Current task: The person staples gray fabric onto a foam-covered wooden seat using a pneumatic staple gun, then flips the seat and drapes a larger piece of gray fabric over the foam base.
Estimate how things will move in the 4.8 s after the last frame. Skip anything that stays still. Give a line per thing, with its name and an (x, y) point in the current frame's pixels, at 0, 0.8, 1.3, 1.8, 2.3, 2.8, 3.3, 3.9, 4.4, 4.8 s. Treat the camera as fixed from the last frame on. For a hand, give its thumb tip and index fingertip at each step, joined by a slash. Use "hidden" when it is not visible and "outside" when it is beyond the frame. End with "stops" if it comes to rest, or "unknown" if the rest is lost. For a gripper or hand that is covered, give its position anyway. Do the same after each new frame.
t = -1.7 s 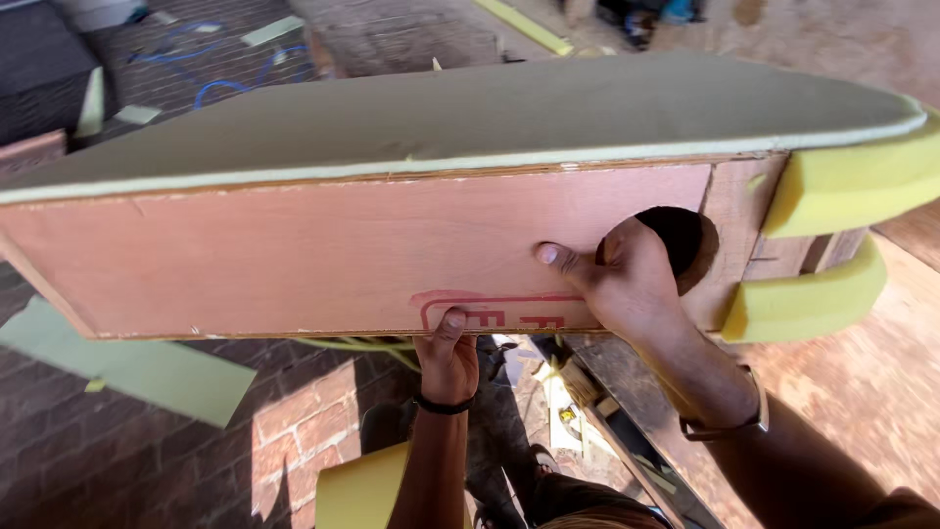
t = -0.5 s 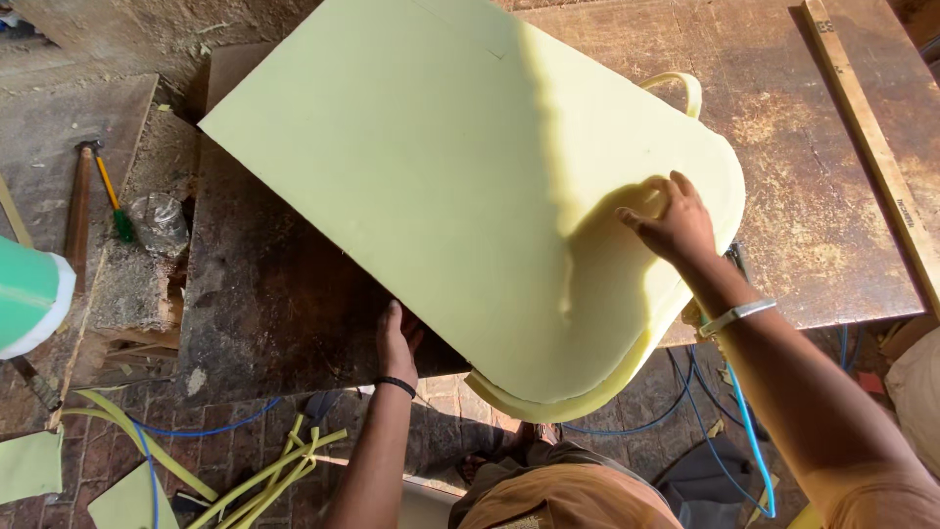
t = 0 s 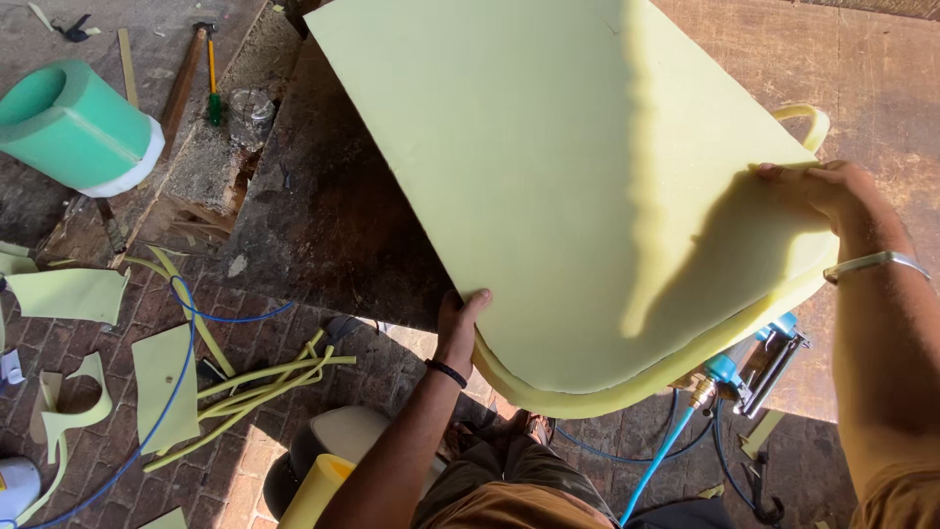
foam-covered wooden seat: (566, 191) (379, 243) (384, 262) (380, 259) (369, 256) (344, 245) (361, 250) (415, 313) (401, 380) (401, 380)
thin yellow foam offcut strips: (808, 118) (808, 118) (647, 313) hidden hidden hidden hidden outside stops
left hand: (482, 292)/(475, 282) (311, 317)/(267, 295) (477, 350)/(450, 305) (472, 346)/(449, 304) (396, 367)/(372, 332) (390, 378)/(378, 343) (260, 305)/(275, 296) (288, 321)/(302, 304) unknown
right hand: (766, 168)/(788, 183) (559, 353)/(553, 367) (663, 320)/(655, 320) (881, 353)/(861, 340) (513, 291)/(520, 268) (514, 312)/(530, 281) (542, 311)/(550, 299) (591, 438)/(631, 429) outside outside

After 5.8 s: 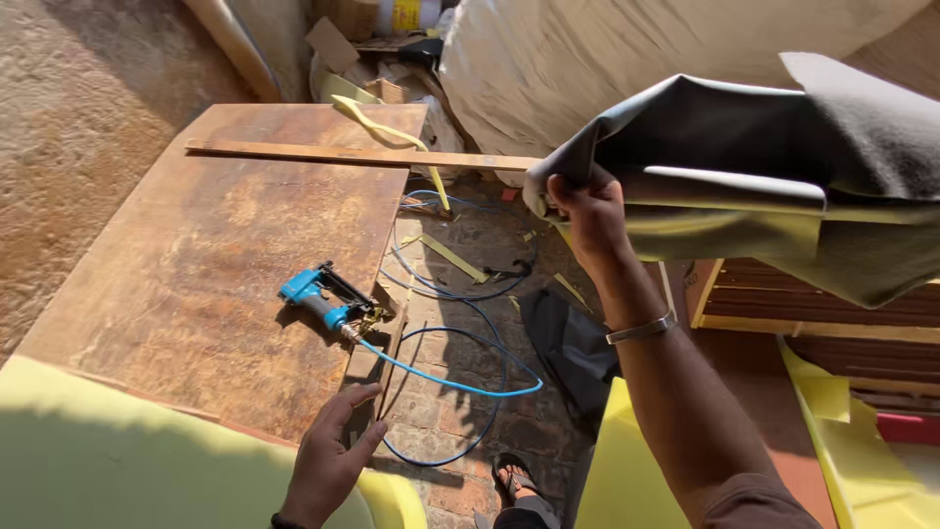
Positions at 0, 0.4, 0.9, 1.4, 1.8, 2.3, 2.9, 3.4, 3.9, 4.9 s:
gray fabric cover: (749, 184) outside outside outside outside outside outside outside outside outside
left hand: (377, 430)/(369, 396) outside outside outside outside outside outside outside outside outside
right hand: (562, 179)/(564, 181) outside outside outside outside (160, 420)/(138, 406) (322, 410)/(311, 389) (307, 361)/(307, 347) (285, 395)/(278, 365) (289, 440)/(287, 432)

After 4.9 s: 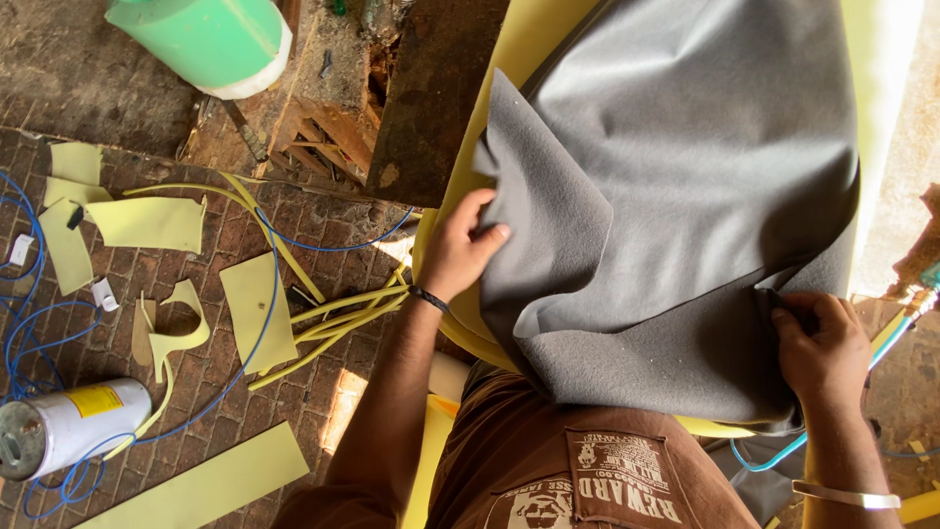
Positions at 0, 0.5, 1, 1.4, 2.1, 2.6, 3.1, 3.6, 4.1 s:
gray fabric cover: (676, 213) (672, 214) (653, 226) (656, 222) (689, 235) (688, 244) (677, 205) (673, 158) (642, 130)
left hand: (503, 233)/(492, 197) (471, 245)/(445, 224) (469, 250)/(452, 237) (487, 244)/(468, 215) (711, 335)/(699, 283) (752, 409)/(753, 366) (670, 326)/(658, 278) (565, 77)/(564, 62) outside
right hand: (780, 311)/(790, 306) (840, 343)/(857, 343) (883, 383)/(899, 384) (814, 389)/(821, 390) (771, 427)/(774, 398) (783, 405)/(780, 372) (778, 374)/(773, 364) (808, 105)/(834, 93) (711, 86)/(704, 77)

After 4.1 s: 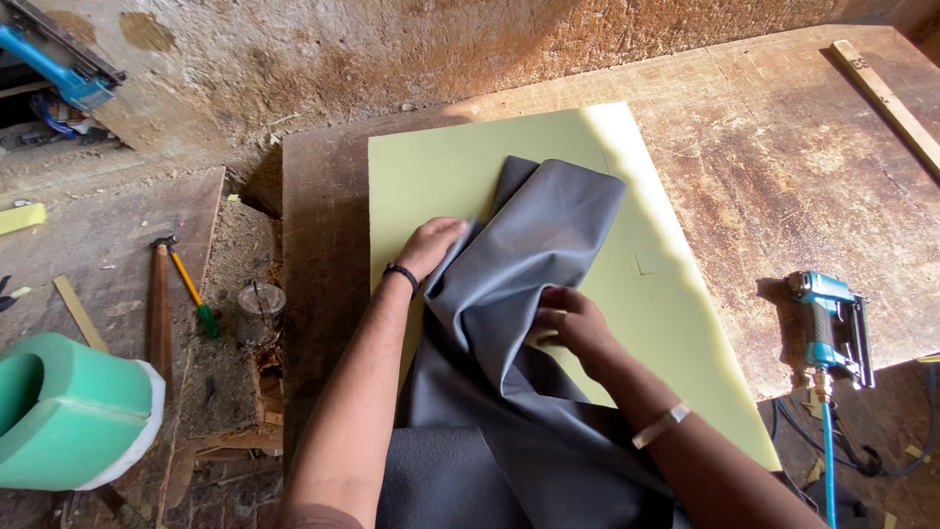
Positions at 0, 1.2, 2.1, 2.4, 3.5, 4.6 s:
gray fabric cover: (507, 353) (529, 283) (516, 269) (518, 282) (548, 349) (555, 411)
left hand: (472, 226)/(472, 224) (380, 177)/(359, 178) (344, 165)/(348, 176) (362, 258)/(361, 279) (349, 483)/(355, 487) outside
right hand: (538, 309)/(530, 297) (655, 133)/(668, 142) (644, 124)/(651, 140) (669, 189)/(671, 205) (735, 403)/(749, 370) (751, 508)/(745, 510)

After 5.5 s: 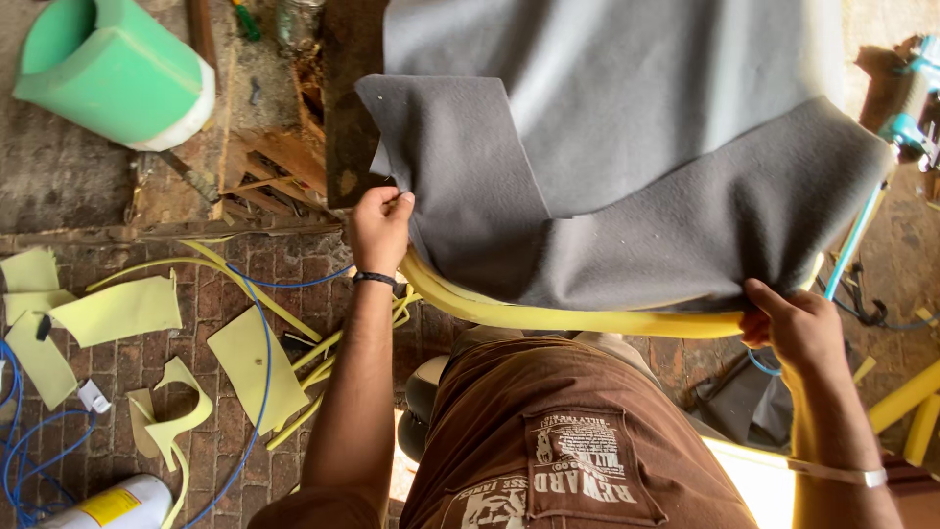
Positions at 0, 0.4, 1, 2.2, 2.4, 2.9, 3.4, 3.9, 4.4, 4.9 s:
gray fabric cover: (609, 140) (611, 136) (602, 172) (592, 174) (590, 176) (587, 184) (564, 182) (517, 157) (475, 142) (457, 146)
left hand: (406, 196)/(398, 196) (412, 210)/(409, 209) (442, 267)/(428, 297) (453, 320)/(509, 258) (464, 292)/(485, 285) (457, 297)/(469, 291) (487, 343)/(490, 305) (495, 337)/(475, 295) (537, 296)/(534, 281) (572, 305)/(559, 286)
right hand: (754, 284)/(750, 314) (755, 293)/(749, 318) (628, 314)/(618, 340) (527, 368)/(540, 286) (519, 335)/(525, 297) (513, 305)/(501, 299) (609, 328)/(595, 301) (660, 309)/(629, 273) (615, 242)/(615, 251) (620, 285)/(600, 267)

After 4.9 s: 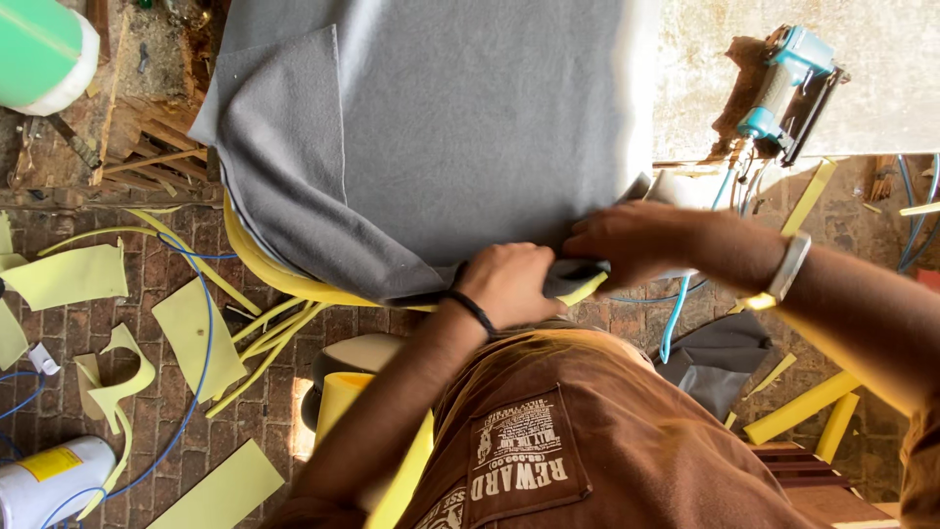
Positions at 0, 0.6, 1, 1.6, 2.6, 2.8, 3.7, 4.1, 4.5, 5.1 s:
gray fabric cover: (433, 125) (429, 138) (429, 155) (495, 114) (466, 76) (453, 70) (459, 63) (454, 62) (461, 75) (479, 165)
left hand: (545, 297)/(533, 276) (540, 300)/(538, 286) (531, 346)/(541, 335) (361, 327)/(360, 323) (362, 256)/(308, 248) (351, 248)/(319, 254) (317, 259)/(325, 260) (306, 251)/(299, 253) (291, 208)/(265, 202) (397, 277)/(407, 246)
right hand: (596, 278)/(577, 258) (599, 253)/(593, 265) (614, 289)/(601, 299) (577, 259)/(561, 237) (345, 186)/(339, 177) (333, 181)/(299, 154) (306, 198)/(292, 188) (300, 190)/(284, 171) (441, 272)/(422, 251) (672, 342)/(629, 332)

